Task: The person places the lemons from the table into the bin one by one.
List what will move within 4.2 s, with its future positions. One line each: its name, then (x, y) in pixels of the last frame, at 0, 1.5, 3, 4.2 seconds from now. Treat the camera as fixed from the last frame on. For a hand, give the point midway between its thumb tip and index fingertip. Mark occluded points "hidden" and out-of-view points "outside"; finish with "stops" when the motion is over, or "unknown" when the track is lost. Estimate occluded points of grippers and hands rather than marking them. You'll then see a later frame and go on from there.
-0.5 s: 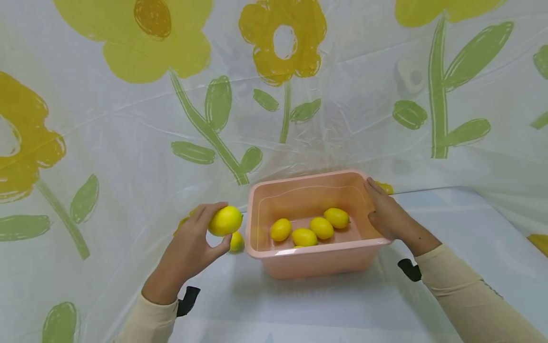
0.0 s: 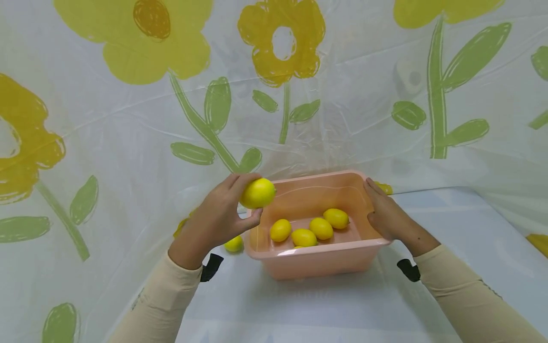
yellow lemon: (258, 193) (329, 197) (319, 224) (320, 231)
left hand: (259, 196) (328, 201) (317, 224) (223, 218)

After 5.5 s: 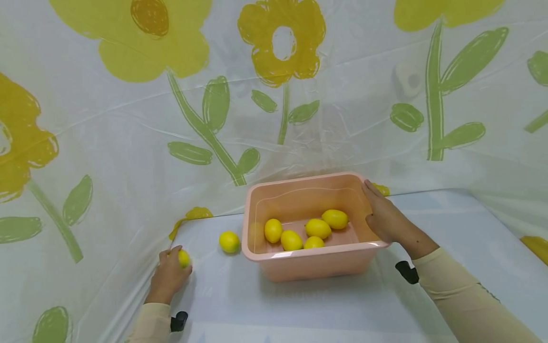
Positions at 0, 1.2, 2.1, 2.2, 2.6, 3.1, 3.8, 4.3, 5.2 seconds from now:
yellow lemon: (182, 258) (198, 229) (285, 172) (293, 171) (320, 190) (318, 213) (314, 222) (308, 225) (297, 229)
left hand: (181, 259) (199, 228) (289, 171) (298, 171) (324, 191) (322, 217) (317, 229) unknown

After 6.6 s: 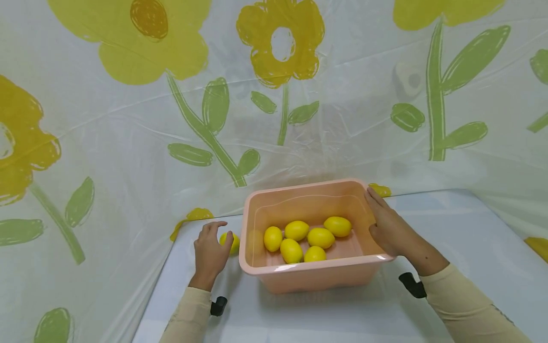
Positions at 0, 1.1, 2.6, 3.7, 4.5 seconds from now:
yellow lemon: (230, 243) (231, 242) (223, 227) (267, 188) (322, 196)
left hand: (227, 229) (234, 240) (222, 224) (271, 180) (328, 193)

